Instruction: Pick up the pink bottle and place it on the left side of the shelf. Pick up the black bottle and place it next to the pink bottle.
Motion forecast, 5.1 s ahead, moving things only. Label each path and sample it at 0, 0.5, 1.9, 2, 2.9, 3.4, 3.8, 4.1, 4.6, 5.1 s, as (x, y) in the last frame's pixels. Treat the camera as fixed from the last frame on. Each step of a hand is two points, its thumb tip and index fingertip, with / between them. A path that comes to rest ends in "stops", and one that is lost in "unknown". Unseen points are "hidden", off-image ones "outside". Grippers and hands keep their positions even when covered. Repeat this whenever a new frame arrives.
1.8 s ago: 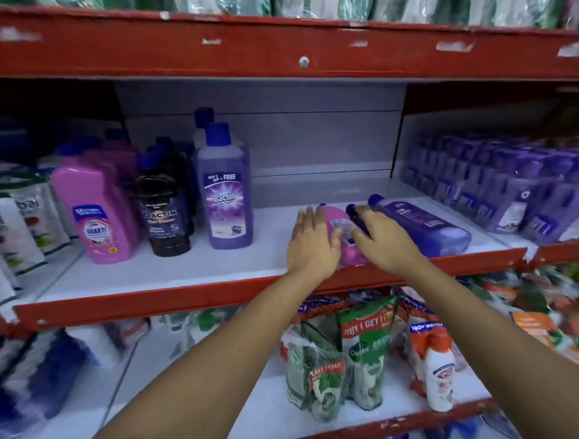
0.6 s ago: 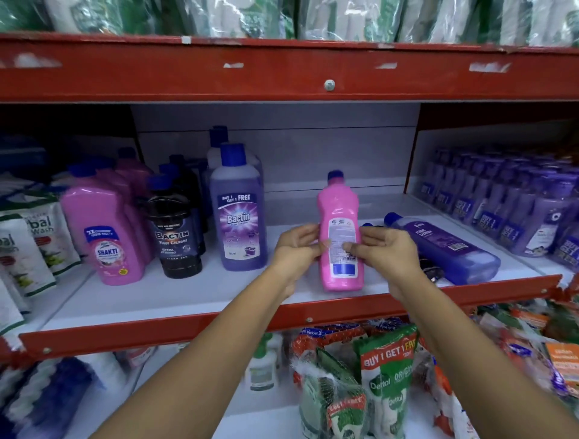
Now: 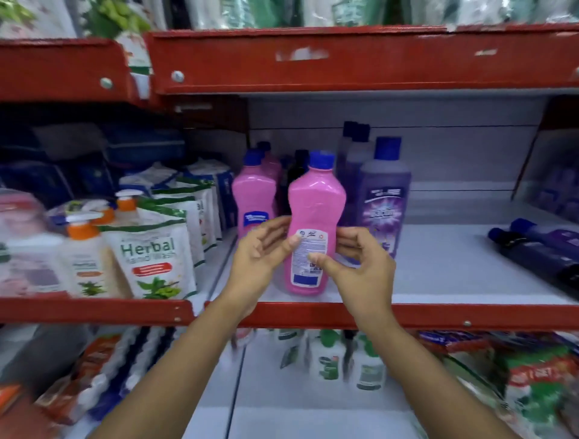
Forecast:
pink Shakti bottle: (313, 226) (258, 230) (256, 230) (256, 229) (249, 237) stops
black Bactin bottle: (538, 259) (538, 259) (538, 259) (538, 259) (538, 259) (514, 268) (519, 260) (531, 241) (446, 231) (335, 240)
left hand: (300, 238)/(294, 217) (247, 241)/(242, 223) (228, 258)/(233, 237) (230, 257)/(234, 237) outside/(533, 241) (558, 262)/(534, 258) (567, 261)/(548, 256) (571, 259)/(554, 232) (468, 240)/(470, 220) (332, 250)/(327, 224)
right hand: (310, 255)/(330, 235) (257, 257)/(274, 232) (261, 263)/(267, 230) (260, 262)/(267, 229) (572, 267)/outside (565, 252)/(559, 251) (577, 248)/(573, 244) outside (493, 251)/(496, 230) (357, 259)/(360, 236)

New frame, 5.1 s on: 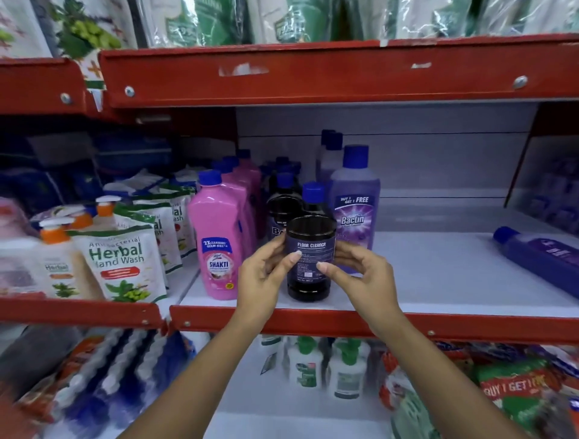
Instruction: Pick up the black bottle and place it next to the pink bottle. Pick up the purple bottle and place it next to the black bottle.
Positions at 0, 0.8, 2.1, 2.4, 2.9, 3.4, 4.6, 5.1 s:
black Bactin bottle: (310, 246) (299, 250) stops
purple Bactin bottle: (547, 258) (547, 258) (547, 258) (547, 258) (547, 258) (574, 277) (372, 235) (381, 233)
left hand: (296, 257)/(291, 231) (275, 251)/(295, 251) (240, 244)/(281, 231) (248, 247)/(277, 230) (494, 284)/(476, 252) (570, 253)/(575, 258) (368, 246)/(350, 221) (350, 236)/(373, 235)
right hand: (319, 266)/(325, 243) (309, 259)/(304, 246) (326, 246)/(312, 233) (325, 249)/(312, 234) (534, 274)/(546, 255) outside (388, 266)/(403, 230) (433, 267)/(414, 244)

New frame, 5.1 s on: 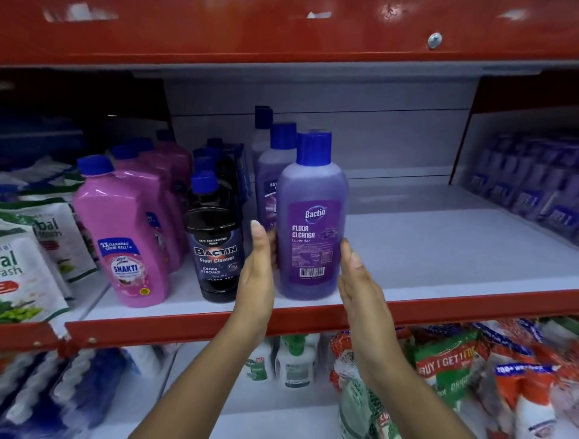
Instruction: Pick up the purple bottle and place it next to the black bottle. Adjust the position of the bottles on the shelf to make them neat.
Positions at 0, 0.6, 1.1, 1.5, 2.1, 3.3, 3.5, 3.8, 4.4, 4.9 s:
pink Shakti bottle: (119, 234) (119, 234) (119, 234) (119, 234) (119, 234) (119, 234) (117, 232) (110, 239) (101, 244) (101, 244)
purple Bactin bottle: (311, 220) (314, 222) (313, 221) (311, 221) (306, 218) (296, 218) stops
left hand: (263, 229)/(297, 224) (265, 253)/(299, 242) (263, 209)/(308, 204) (276, 221)/(315, 209) (249, 229)/(291, 217) (83, 278)/(113, 278) (72, 253)/(92, 247) (29, 256)/(100, 244) (15, 282)/(64, 254) (135, 241)/(200, 232)
right hand: (354, 257)/(341, 232) (335, 224)/(312, 229) (342, 258)/(336, 232) (350, 246)/(340, 225) (344, 245)/(329, 226) (164, 282)/(163, 257) (117, 267)/(141, 237) (125, 276)/(147, 242) (123, 301)/(145, 255) (217, 282)/(210, 248)

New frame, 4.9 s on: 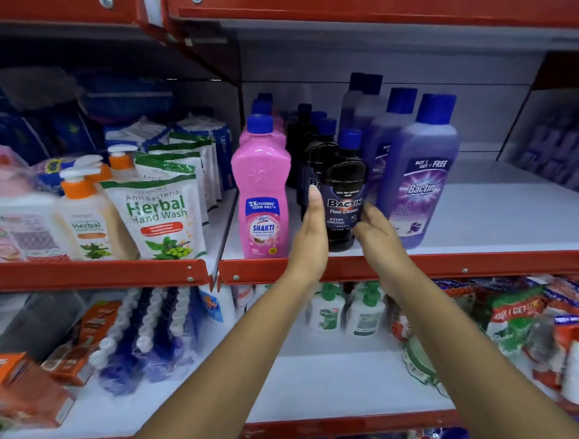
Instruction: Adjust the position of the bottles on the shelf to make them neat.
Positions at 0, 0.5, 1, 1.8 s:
left hand: (322, 185)/(338, 185) (308, 198)/(329, 192) (408, 232)/(392, 217) (442, 189)/(397, 196)
right hand: (353, 230)/(341, 201) (352, 246)/(341, 204) (435, 237)/(430, 210) (433, 234)/(427, 195)

